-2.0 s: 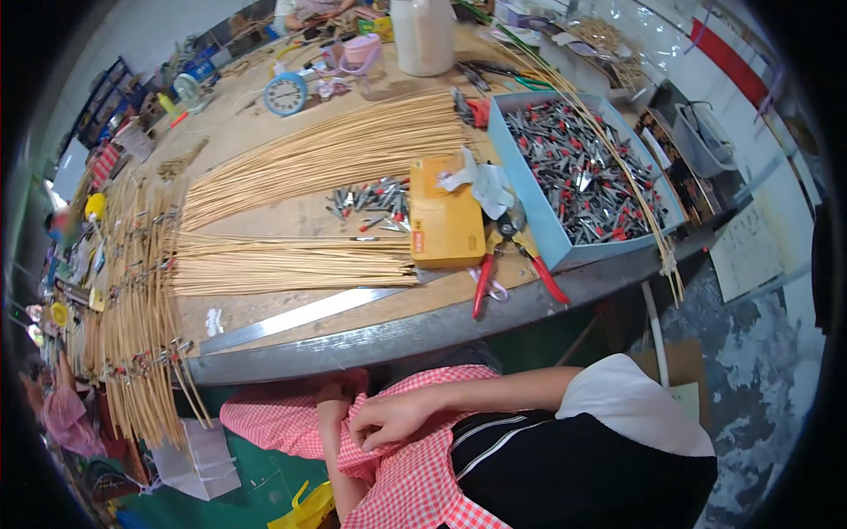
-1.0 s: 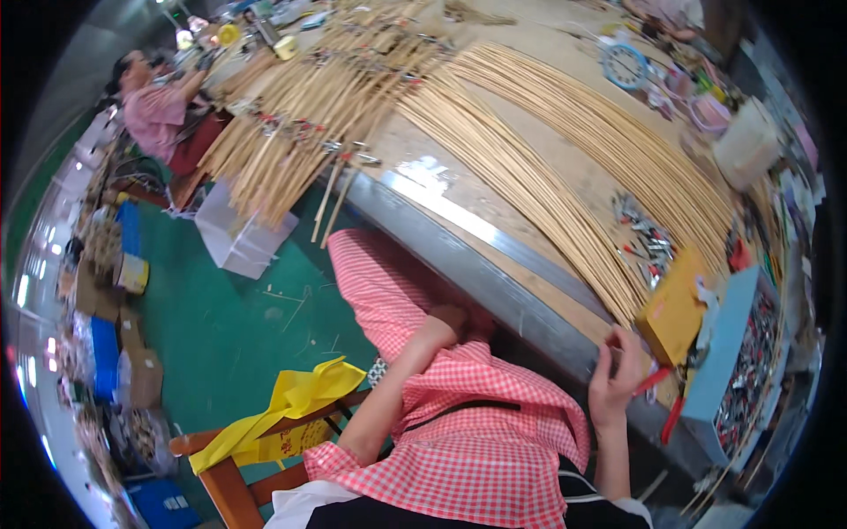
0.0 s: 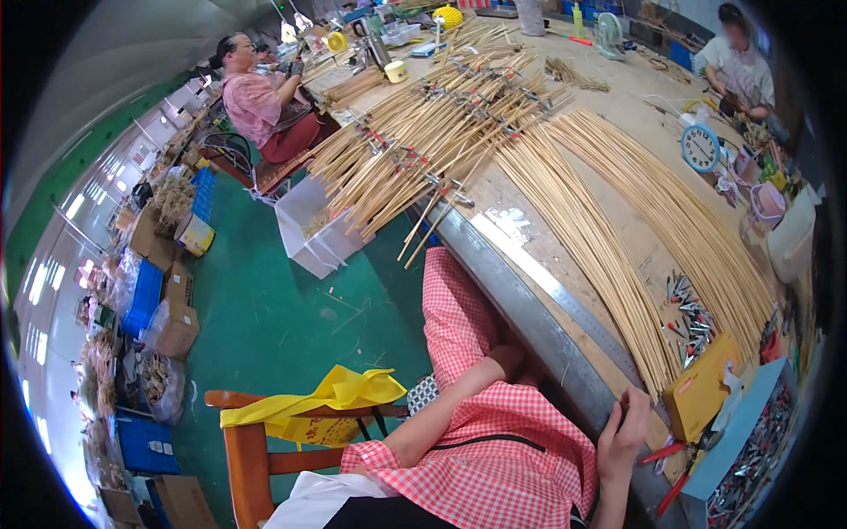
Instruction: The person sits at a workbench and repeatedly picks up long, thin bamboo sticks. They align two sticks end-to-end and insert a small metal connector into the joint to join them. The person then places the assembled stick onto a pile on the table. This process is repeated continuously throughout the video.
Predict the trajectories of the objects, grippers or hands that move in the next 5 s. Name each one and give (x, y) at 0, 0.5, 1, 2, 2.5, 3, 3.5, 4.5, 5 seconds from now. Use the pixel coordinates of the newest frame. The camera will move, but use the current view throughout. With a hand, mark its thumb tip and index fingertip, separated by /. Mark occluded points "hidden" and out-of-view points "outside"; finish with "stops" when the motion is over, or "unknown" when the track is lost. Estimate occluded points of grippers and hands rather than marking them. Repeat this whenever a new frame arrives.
left hand: (525, 366)/(527, 355) (542, 368)/(544, 357) (565, 376)/(568, 363) (465, 365)/(466, 358) (458, 374)/(455, 376) (427, 367)/(425, 370) (435, 347)/(435, 348) (499, 382)/(505, 375) (552, 387)/(560, 385)
right hand: (622, 409)/(631, 391) (589, 421)/(617, 383) (581, 422)/(616, 379) (569, 441)/(613, 397) (576, 446)/(614, 391) (575, 439)/(580, 417) (590, 410)/(612, 387) (733, 304)/(733, 303) (745, 303)/(747, 306)

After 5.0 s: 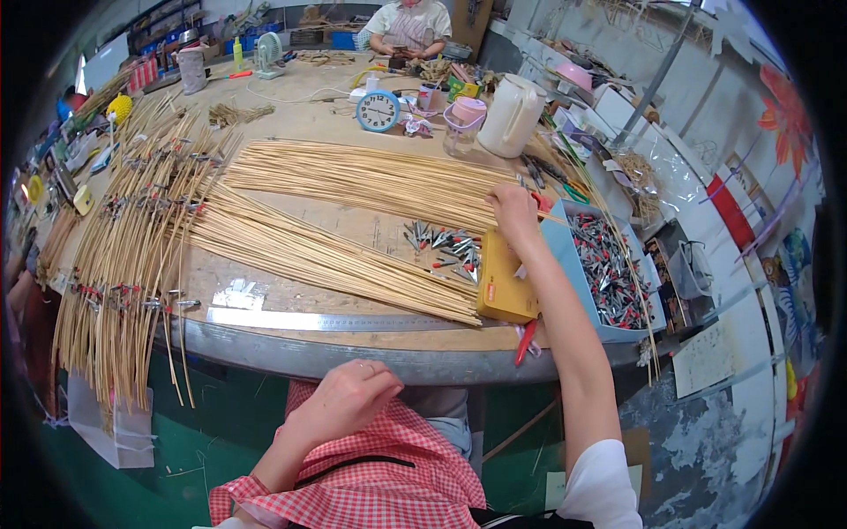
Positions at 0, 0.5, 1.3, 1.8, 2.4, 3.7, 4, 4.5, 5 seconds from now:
long thin bamboo stick: (443, 189) (471, 196) (460, 301) (467, 310) (467, 309) (379, 278) (346, 281) (211, 331) (214, 335)
long thin bamboo stick: (443, 189) (471, 196) (460, 301) (467, 310) (467, 309) (379, 278) (346, 281) (213, 331) (268, 302)
left hand: (391, 393)/(395, 387) (336, 328)/(327, 298) (322, 309)/(309, 283) (322, 305)/(305, 280) (320, 307)/(304, 282) (340, 322)/(330, 299) (326, 322)/(320, 298) (209, 330)/(219, 320) (202, 330)/(207, 316)
right hand: (489, 197)/(493, 197) (564, 235)/(560, 226) (486, 349)/(493, 339) (486, 346)/(492, 346) (486, 348)/(492, 346) (500, 342)/(504, 337) (479, 361)/(482, 356) (377, 409)/(378, 403) (396, 373)/(398, 368)

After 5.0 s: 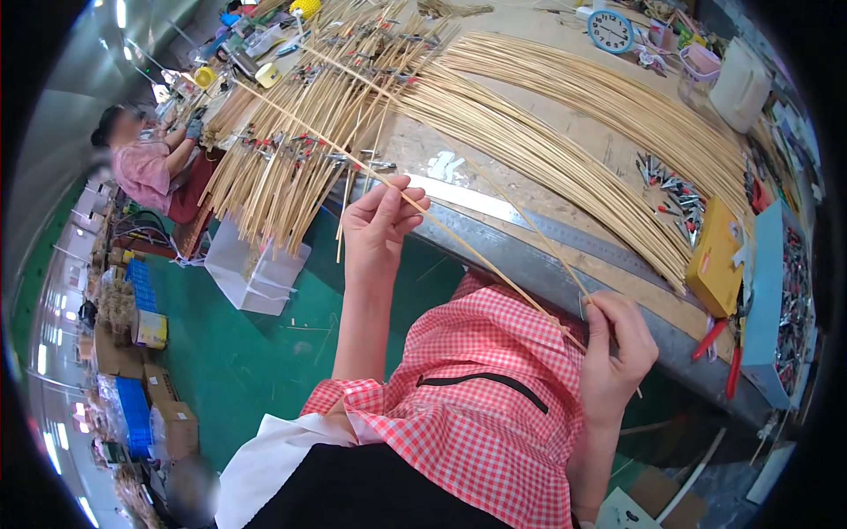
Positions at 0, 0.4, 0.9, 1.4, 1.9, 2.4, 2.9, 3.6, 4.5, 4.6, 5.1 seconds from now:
long thin bamboo stick: (404, 198) (397, 198) (407, 189) (390, 204) (469, 171) (485, 218) (470, 222) (386, 172) (394, 181) (384, 179) (387, 181)
long thin bamboo stick: (483, 176) (453, 189) (417, 193) (410, 190) (595, 177) (679, 222) (648, 223) (459, 157) (421, 164) (414, 162) (409, 188)
short bamboo piece: hidden hidden hidden hidden hidden (631, 292) (646, 305) (559, 296) stops
left hand: (391, 189)/(401, 177) (387, 192)/(399, 181) (406, 196)/(418, 185) (406, 198)/(418, 186) (529, 267)/(537, 255) (493, 236)/(503, 232) (470, 224)/(481, 218) (472, 242)/(472, 226) (415, 206)/(419, 200) (408, 203)/(413, 195) (400, 195)/(406, 182)
right hand: (595, 308)/(600, 302) (578, 311)/(583, 306) (546, 314)/(549, 315) (542, 327)/(549, 324) (556, 313)/(556, 313) (622, 294)/(618, 295) (621, 293)/(621, 287) (536, 318)/(537, 319) (547, 319)/(549, 301) (551, 319)/(553, 300) (533, 333)/(543, 298)

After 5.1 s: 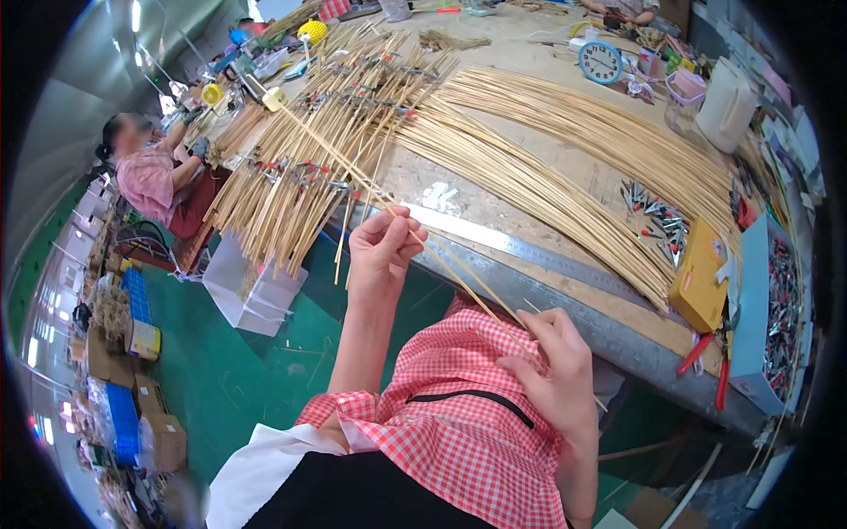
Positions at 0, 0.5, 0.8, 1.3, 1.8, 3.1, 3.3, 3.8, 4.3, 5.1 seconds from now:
long thin bamboo stick: (384, 208) (412, 206) (400, 216) (391, 210) (396, 203) (430, 241) (428, 243) (438, 258) (440, 253) (446, 252)
long thin bamboo stick: (404, 214) (434, 192) (420, 215) (409, 212) (409, 204) (432, 241) (430, 244) (439, 258) (441, 253) (447, 252)
long thin bamboo stick: hidden hidden hidden hidden hidden hidden hidden (517, 207) (527, 225) (553, 265)
left hand: (396, 221)/(402, 209) (398, 216)/(401, 197) (412, 223)/(424, 213) (431, 234)/(437, 229) (435, 236)/(442, 231) (442, 249)/(450, 241) (439, 248)/(444, 242) (428, 243)/(436, 236) (431, 241)/(439, 233) (447, 248)/(457, 238)
right hand: (517, 349)/(525, 316) (523, 338)/(519, 311) (521, 340)/(516, 310) (540, 341)/(530, 312) (536, 346)/(526, 321) (515, 362)/(515, 344) (518, 358)/(520, 343) (622, 267)/(625, 266) (646, 316)/(649, 314) (703, 396)/(706, 377)

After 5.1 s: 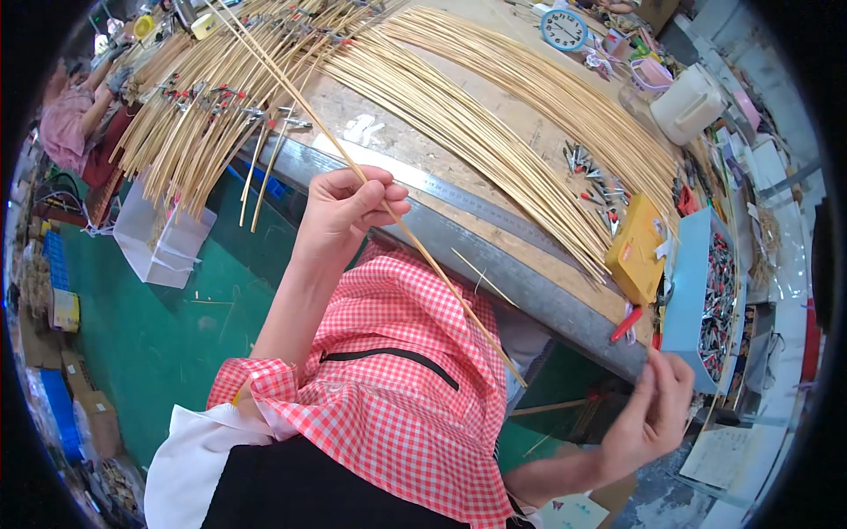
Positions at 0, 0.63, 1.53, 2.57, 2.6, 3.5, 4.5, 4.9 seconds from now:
long thin bamboo stick: (371, 189) (363, 179) (446, 173) (670, 179) (671, 184) (659, 170) (701, 173) (715, 161)
long thin bamboo stick: (372, 189) (365, 179) (446, 173) (670, 179) (671, 184) (659, 170) (701, 173) (715, 161)
long thin bamboo stick: (529, 212) (367, 181) (446, 173) (670, 176) (670, 182) (666, 170) (701, 173) (716, 162)
left hand: (372, 184)/(384, 174) (352, 170)/(372, 155) (446, 161)/(463, 144) (526, 263)/(542, 244) (535, 264)/(547, 248) (532, 231)/(547, 216) (562, 240)/(568, 228) (548, 206)/(570, 188)
right hand: (650, 370)/(655, 352) (514, 329)/(511, 314) (501, 318)/(505, 312) (567, 232)/(570, 228) (568, 235)/(571, 231) (555, 231)/(551, 229) (619, 198)/(619, 185) (649, 154)/(635, 182)

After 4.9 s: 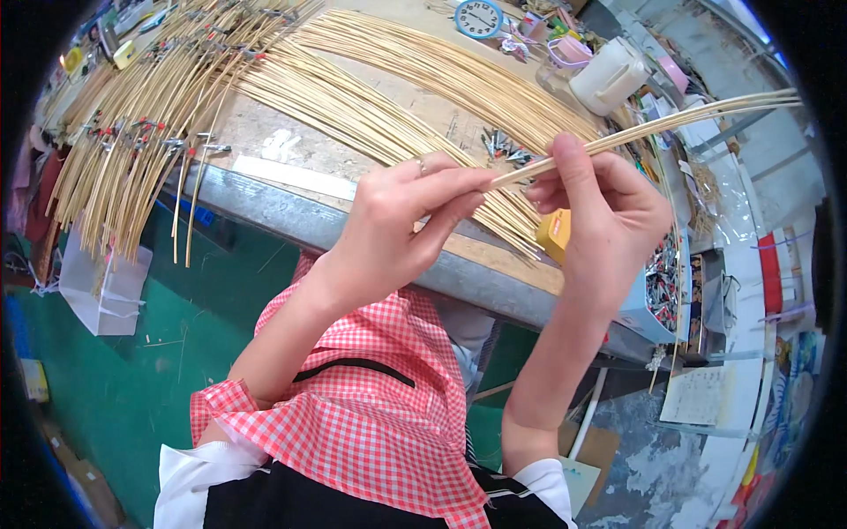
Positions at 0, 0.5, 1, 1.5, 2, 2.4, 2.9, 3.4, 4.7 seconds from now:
long thin bamboo stick: (635, 132) (563, 92) (537, 63) (508, 83) (546, 155) (550, 169) (558, 174) (564, 169) (613, 265)
long thin bamboo stick: (635, 132) (563, 92) (537, 63) (508, 83) (546, 155) (550, 169) (558, 174) (564, 169) (613, 265)
long thin bamboo stick: (635, 135) (563, 92) (537, 63) (508, 83) (546, 155) (550, 169) (558, 174) (564, 169) (613, 265)
small metal clip: hidden (514, 179) (517, 168) (427, 258) (421, 262) (416, 268) (416, 270) (410, 272) hidden
left hand: (467, 199)/(487, 178) (406, 197)/(414, 196) (367, 223)/(381, 227) (359, 234)/(374, 238) (396, 263)/(407, 264) (400, 269)/(409, 265) (401, 271)/(410, 271) (399, 274)/(404, 271) (428, 296)/(448, 275)
right hand: (563, 135)/(552, 163) (520, 166)/(518, 165) (518, 177)/(523, 174) (444, 269)/(439, 253) (427, 275)/(422, 261) (422, 277)/(421, 265) (425, 278)/(425, 269) (414, 284)/(416, 275) (387, 300)/(390, 290)

